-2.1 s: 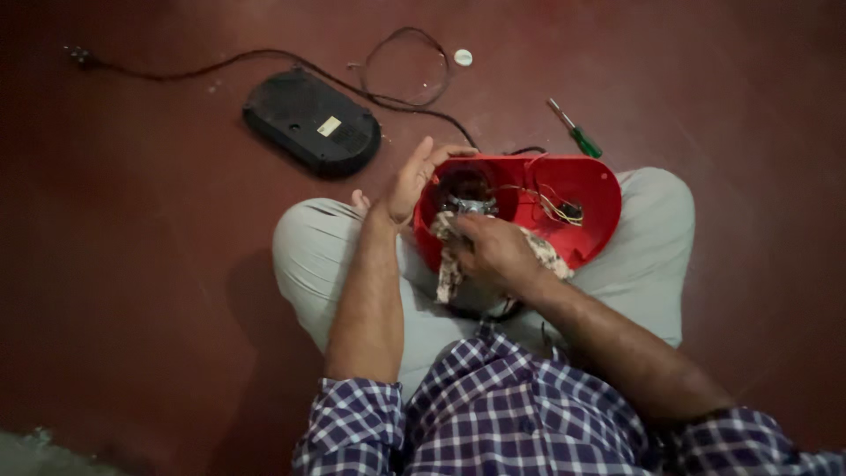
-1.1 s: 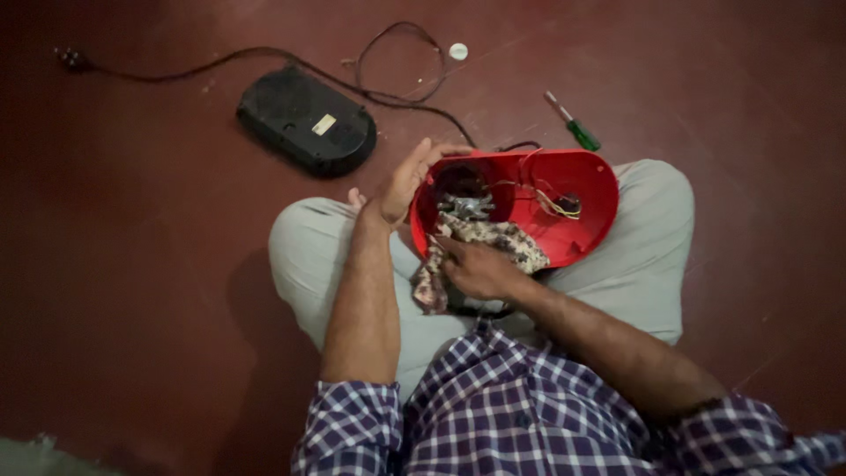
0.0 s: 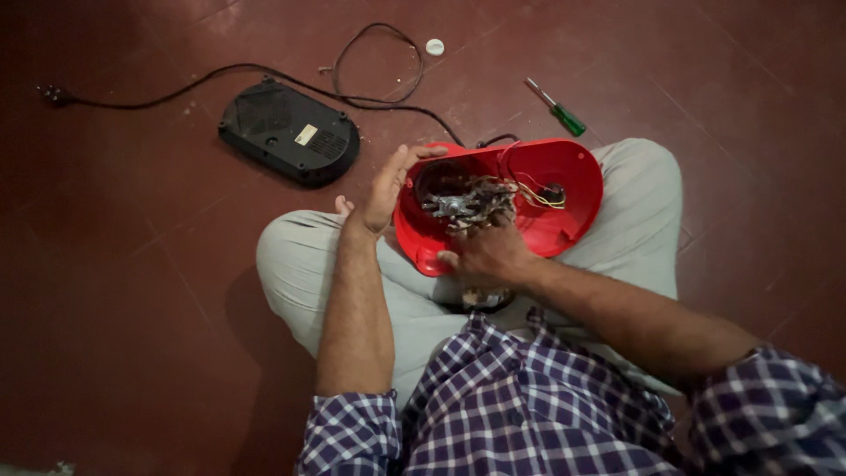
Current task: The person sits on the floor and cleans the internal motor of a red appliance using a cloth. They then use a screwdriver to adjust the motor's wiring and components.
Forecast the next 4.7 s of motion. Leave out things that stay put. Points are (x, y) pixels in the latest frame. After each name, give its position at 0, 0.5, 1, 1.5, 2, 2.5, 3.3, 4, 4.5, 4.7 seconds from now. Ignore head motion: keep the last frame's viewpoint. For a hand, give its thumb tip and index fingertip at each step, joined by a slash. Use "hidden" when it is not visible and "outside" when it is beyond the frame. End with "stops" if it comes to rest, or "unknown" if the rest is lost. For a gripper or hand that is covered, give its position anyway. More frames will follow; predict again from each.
patterned cleaning cloth: (486, 208) (481, 211) (463, 233) (498, 216) stops
left hand: (403, 147)/(447, 153) (406, 146)/(449, 154) (408, 147)/(451, 154) (401, 180)/(396, 163) (425, 241)/(425, 248) (423, 244)/(418, 247) (465, 268)/(468, 250) (462, 245)/(441, 229) stops
right hand: (443, 259)/(457, 235) (426, 257)/(433, 233) (418, 266)/(420, 233) (484, 275)/(477, 248) stops

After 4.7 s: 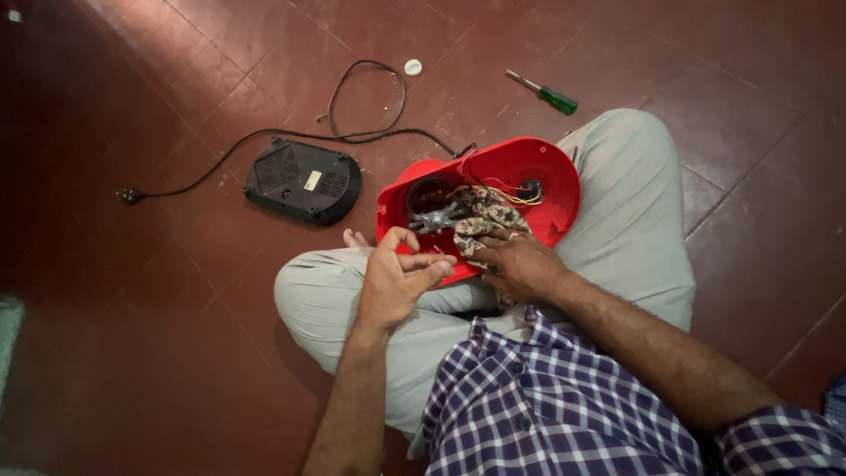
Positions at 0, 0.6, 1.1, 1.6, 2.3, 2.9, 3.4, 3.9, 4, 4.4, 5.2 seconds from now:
red appliance housing with motor: (477, 206) (481, 208) (486, 212) (482, 216) (475, 220) (468, 218) (468, 220) (471, 216) (471, 221) (463, 220) (491, 212)
patterned cleaning cloth: (486, 218) (491, 220) (493, 223) (482, 234) (452, 247) (457, 227) (470, 217) (479, 219) (486, 215) (470, 237) (406, 211)
small wire scrap: (440, 249) (434, 248) (419, 249) hidden hidden hidden hidden hidden hidden hidden hidden
left hand: (442, 261)/(419, 250) (435, 263)/(415, 248) (419, 262)/(400, 248) (200, 322)/(162, 314) (384, 204)/(378, 190) (379, 199)/(380, 200) (383, 197)/(382, 197) (381, 198)/(382, 199) (384, 197)/(384, 200) (377, 199)/(378, 202) (384, 202)/(400, 185)
right hand: (486, 280)/(469, 256) (490, 280)/(471, 255) (490, 283)/(477, 260) (485, 291)/(468, 267) (424, 289)/(420, 265) (423, 281)/(436, 254) (439, 276)/(448, 241) (447, 280)/(453, 248) (443, 275)/(448, 238) (452, 282)/(444, 254) (443, 156)/(399, 183)

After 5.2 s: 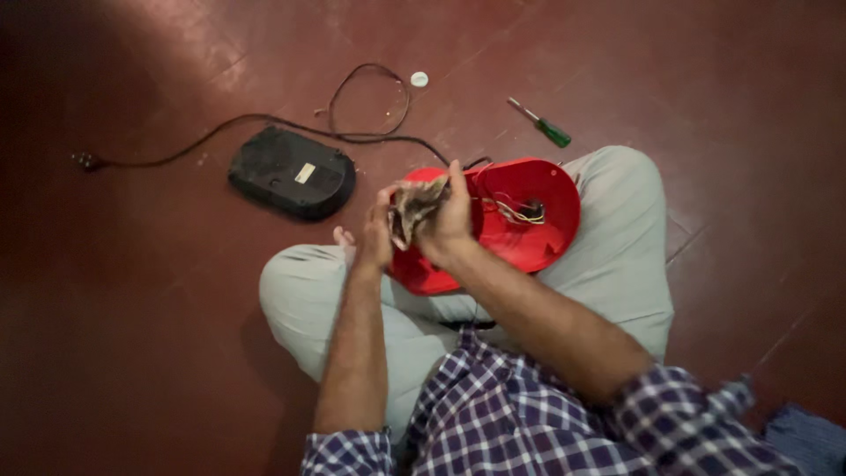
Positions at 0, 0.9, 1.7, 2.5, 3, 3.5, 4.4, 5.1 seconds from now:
patterned cleaning cloth: (415, 209) (401, 205) (382, 220) (426, 260) (473, 232) (478, 217) (519, 243) (518, 223)
right hand: (458, 162)/(413, 181) (439, 148)/(397, 178) (398, 173)/(380, 193) (392, 213)/(371, 221) (453, 284)/(454, 264) (456, 243)/(455, 228) (538, 255)/(537, 232) (458, 268)/(457, 234)

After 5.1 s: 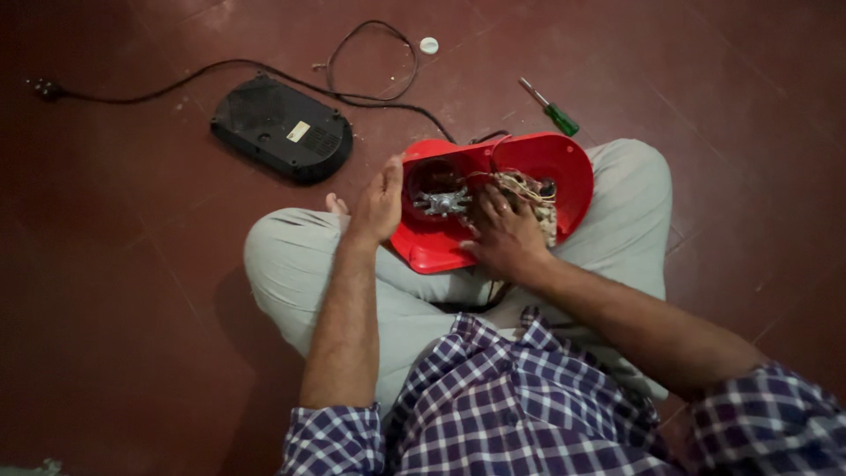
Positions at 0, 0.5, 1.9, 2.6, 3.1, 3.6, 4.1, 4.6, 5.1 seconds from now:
patterned cleaning cloth: (529, 205) (492, 220) (557, 243) stops
right hand: (464, 244)/(465, 211) (425, 260)/(436, 235) (468, 256)/(463, 212) (472, 260)/(464, 217) (471, 262)/(467, 222) (467, 259)/(461, 215) (467, 259)/(462, 216) (468, 257)/(468, 214) (487, 263)/(480, 232)

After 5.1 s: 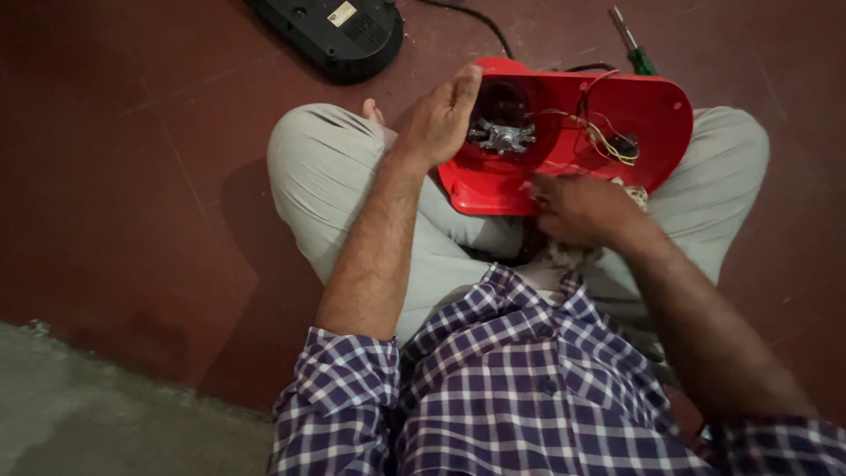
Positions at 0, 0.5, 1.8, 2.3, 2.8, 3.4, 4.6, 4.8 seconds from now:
patterned cleaning cloth: (627, 198) (581, 180) (673, 184) (634, 159) (691, 112) (705, 115) (694, 122) (700, 109)
left hand: (471, 73)/(475, 69) (476, 73)/(475, 73) (471, 70)/(470, 74) (467, 73)/(469, 73) (469, 76)/(465, 77) (467, 78)/(483, 82) (448, 71)/(449, 88) (454, 77)/(445, 88)
right hand: (537, 209)/(535, 175) (514, 196)/(507, 175) (688, 181)/(659, 167) (623, 158)/(629, 138) (610, 152)/(606, 103) (723, 113)/(694, 106) (659, 75)/(657, 95) (680, 51)/(671, 63)

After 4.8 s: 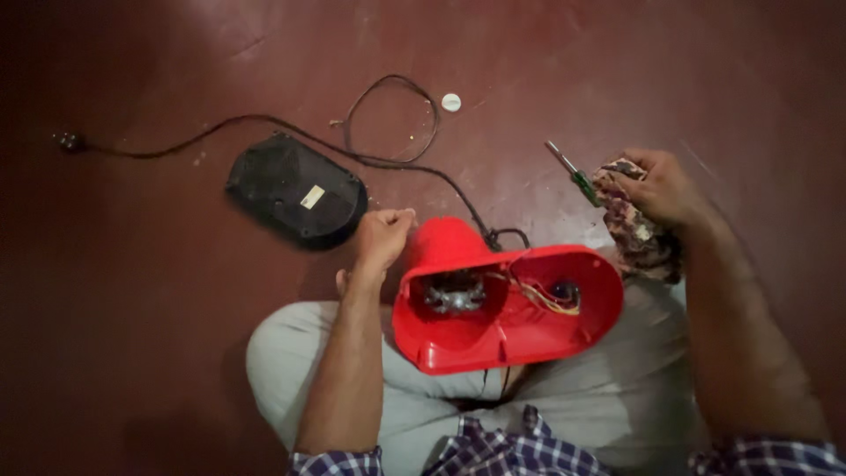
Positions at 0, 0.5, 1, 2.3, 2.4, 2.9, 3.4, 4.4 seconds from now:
red appliance housing with motor: (500, 300) (489, 277) (507, 282) (498, 178) (492, 170) stops
patterned cleaning cloth: (634, 227) (576, 232) (617, 240) (530, 307) (492, 299) (487, 271) (481, 256) (472, 267)
black power cord with plug: (301, 132) (301, 132) (364, 139) (341, 135) (341, 132) (337, 136) (344, 138) (343, 145)
left hand: (408, 212)/(403, 217) (430, 215)/(424, 196) (476, 270)/(481, 249) (426, 155)/(429, 126) (420, 165)/(420, 143) (413, 229)/(421, 211) (390, 218)/(390, 208) (395, 232)/(394, 233)
right hand: (602, 179)/(598, 186) (538, 229)/(504, 208) (561, 218)/(566, 211) (483, 244)/(483, 264) (473, 205)/(459, 227) (460, 201)/(455, 216) (457, 204)/(462, 205) (443, 226)/(442, 213)

